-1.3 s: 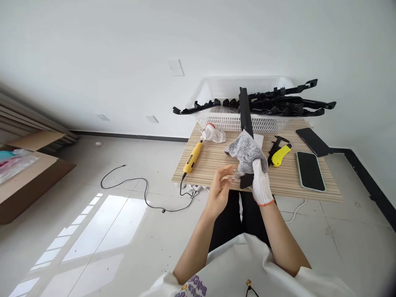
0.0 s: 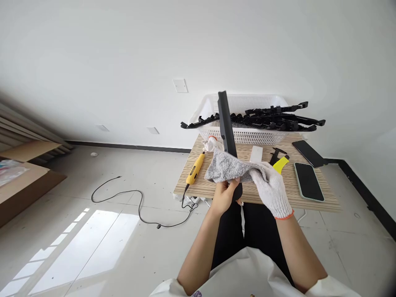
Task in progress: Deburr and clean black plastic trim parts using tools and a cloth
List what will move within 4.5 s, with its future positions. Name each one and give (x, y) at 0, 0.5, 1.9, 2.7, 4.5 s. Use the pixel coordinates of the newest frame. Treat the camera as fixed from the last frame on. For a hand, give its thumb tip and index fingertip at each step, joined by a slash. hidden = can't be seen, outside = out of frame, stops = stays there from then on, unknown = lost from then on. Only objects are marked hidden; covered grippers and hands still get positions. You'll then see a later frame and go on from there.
long black plastic trim piece: (229, 144) (242, 148) (244, 143) (231, 152) (224, 155)
gray cleaning cloth: (228, 167) (231, 180) (241, 173) (228, 172) (224, 174)
left hand: (240, 176)/(239, 195) (240, 197)/(234, 200) (249, 206)/(241, 198) (247, 200)/(243, 198) (314, 187)/(308, 173)
right hand: (249, 170)/(245, 165) (247, 166)/(248, 165) (245, 156)/(241, 166) (230, 163)/(234, 163) (226, 173)/(228, 168)

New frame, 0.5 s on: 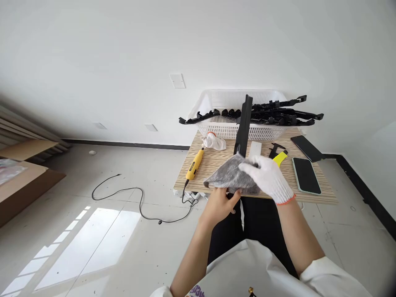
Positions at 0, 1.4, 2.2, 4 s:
long black plastic trim piece: (241, 142) (243, 138) (230, 147) (223, 150)
gray cleaning cloth: (231, 174) (240, 168) (227, 167) (223, 169)
left hand: (239, 190)/(234, 193) (248, 199)/(240, 192) (246, 194)/(242, 191) (312, 180)/(306, 166)
right hand: (246, 160)/(247, 160) (244, 151)/(241, 161) (229, 157)/(233, 157) (225, 168)/(227, 162)

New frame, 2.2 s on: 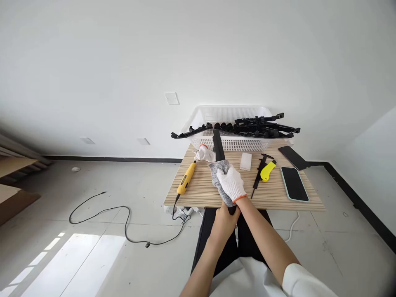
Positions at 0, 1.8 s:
left hand: (239, 204)/(234, 203) (297, 187)/(291, 173)
right hand: (220, 169)/(224, 169) (216, 179)/(219, 174)

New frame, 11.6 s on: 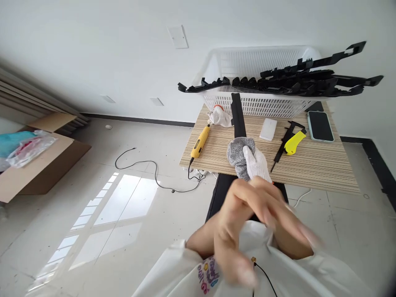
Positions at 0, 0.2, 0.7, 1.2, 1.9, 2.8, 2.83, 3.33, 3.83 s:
long black plastic trim piece: (240, 132) (241, 133) (253, 129) (240, 114) (218, 105) (240, 106) (239, 106) (239, 167) (237, 162)
gray cleaning cloth: (239, 155) (239, 157) (248, 157) (239, 152) (226, 144) (237, 129) (237, 129) (233, 115) (227, 115)
left hand: (264, 227)/(258, 197) (238, 190)/(231, 185) (256, 188)/(252, 190) (254, 185)/(248, 187) (245, 178)/(239, 181) (249, 185)/(244, 180) (250, 184)/(244, 180) (250, 182)/(242, 183) (250, 181)/(243, 181)
right hand: (245, 146)/(240, 146) (247, 145)/(240, 145) (257, 148)/(252, 142) (235, 127)/(237, 132) (217, 108)/(224, 122) (232, 154)/(238, 129) (232, 152)/(238, 128) (229, 136)/(235, 109) (225, 129)/(227, 103)

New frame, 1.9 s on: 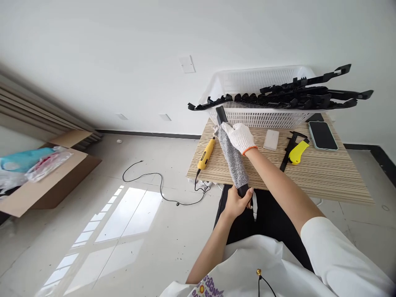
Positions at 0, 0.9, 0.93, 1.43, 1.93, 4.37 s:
long black plastic trim piece: (223, 119) (243, 119) (243, 119) (245, 177) (243, 172) (243, 123)
gray cleaning cloth: (231, 155) (241, 140) (241, 140) (237, 128) (232, 128) hidden
left hand: (252, 188)/(246, 191) (257, 195)/(251, 190) (257, 195)/(251, 190) (257, 193)/(249, 193) (256, 191)/(249, 192) (256, 197)/(252, 189)
right hand: (223, 122)/(229, 135) (238, 164)/(242, 140) (238, 162)/(242, 139) (234, 147)/(239, 123) (230, 141)/(232, 118) unknown

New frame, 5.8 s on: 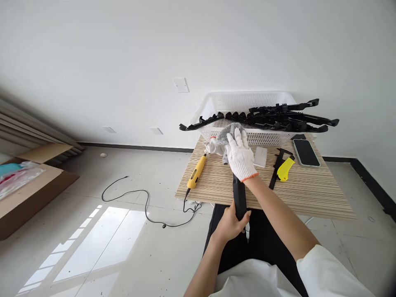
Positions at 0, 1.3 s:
long black plastic trim piece: (239, 186) (237, 177)
right hand: (228, 145)/(228, 132) (223, 135)/(222, 128)

